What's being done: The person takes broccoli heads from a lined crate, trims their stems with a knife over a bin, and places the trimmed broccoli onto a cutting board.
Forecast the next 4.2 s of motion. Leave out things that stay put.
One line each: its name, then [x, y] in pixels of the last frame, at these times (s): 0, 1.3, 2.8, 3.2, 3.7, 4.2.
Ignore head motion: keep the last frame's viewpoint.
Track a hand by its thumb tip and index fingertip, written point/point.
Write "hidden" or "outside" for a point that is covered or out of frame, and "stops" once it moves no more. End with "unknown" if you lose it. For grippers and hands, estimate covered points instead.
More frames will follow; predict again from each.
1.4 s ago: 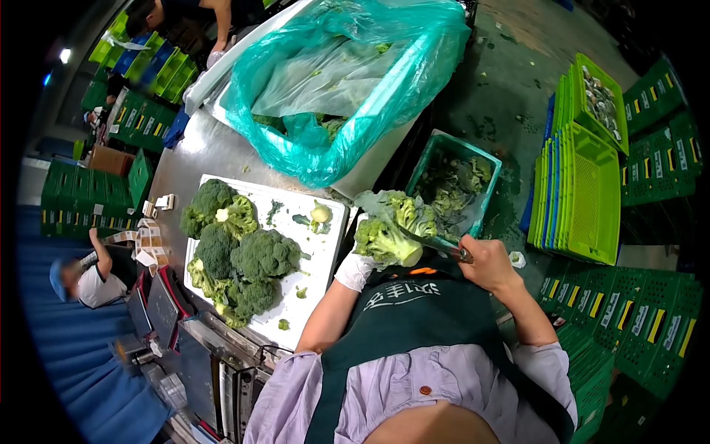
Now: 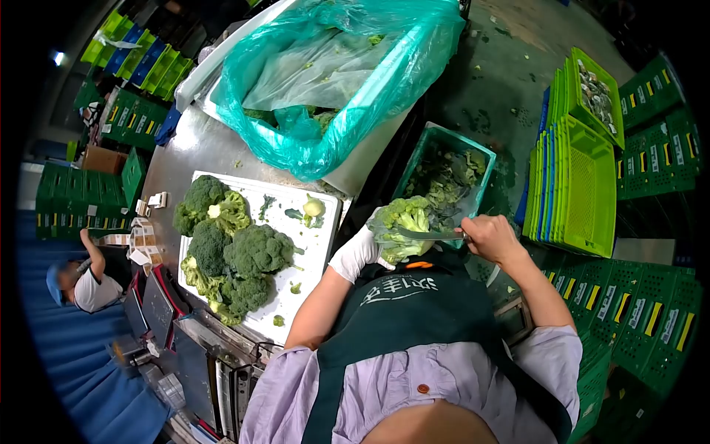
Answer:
curved knife with wooden handle: [439, 235] [441, 227] [413, 200] [430, 198] [480, 188] [437, 237]
left hand: [388, 208]/[413, 215] [383, 206]/[413, 213] [383, 208]/[389, 210] [391, 215]/[395, 211] [378, 206]/[398, 202] [387, 205]/[404, 208]
right hand: [463, 232]/[474, 231] [464, 226]/[468, 224] [407, 227]/[422, 210] [428, 242]/[431, 228] [472, 210]/[479, 196] [467, 239]/[459, 228]

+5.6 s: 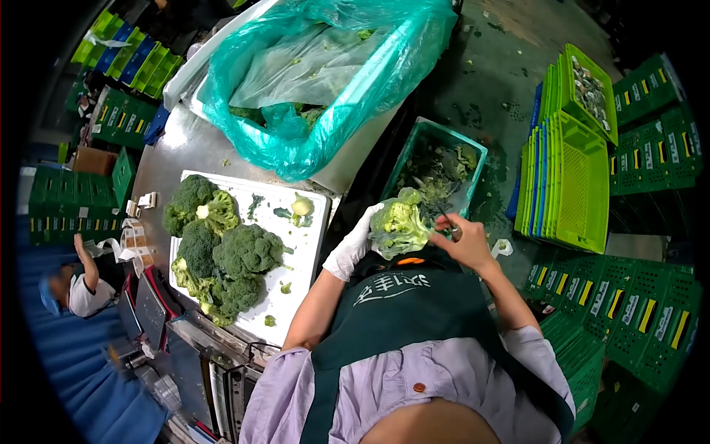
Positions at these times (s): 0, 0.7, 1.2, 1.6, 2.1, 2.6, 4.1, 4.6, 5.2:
broccoli head: [399, 225] [400, 210] [400, 209] [400, 211] [422, 209] [444, 212] [457, 228] [454, 229] [441, 214]
curved knife with wooden handle: [446, 220] [454, 194] [442, 210] [440, 211] hidden hidden hidden hidden hidden
left hand: [380, 204]/[399, 208] [367, 201]/[382, 215] [370, 208]/[382, 185] [375, 210]/[388, 194] [405, 245]/[396, 193] [409, 241]/[403, 197] [423, 237]/[429, 222] [412, 225]/[420, 217] [379, 245]/[392, 198]
right hand: [432, 237]/[441, 219] [430, 217]/[443, 225] [432, 210]/[429, 226] [435, 206]/[419, 238] [443, 200]/[421, 197] [451, 213]/[427, 210] [456, 209]/[432, 208] [458, 210]/[434, 209] [454, 198]/[431, 200]

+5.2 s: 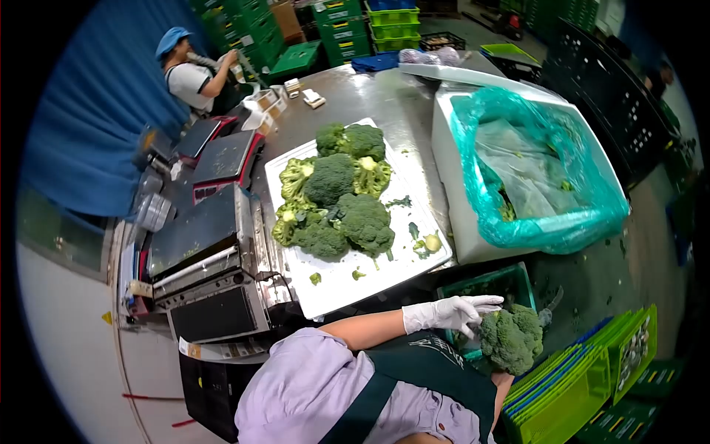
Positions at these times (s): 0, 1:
broccoli head: [511, 339] [261, 152]
left hand: [475, 321]/[500, 302] [260, 149]/[248, 152]
right hand: [522, 337]/[507, 325] [471, 302]/[466, 301]

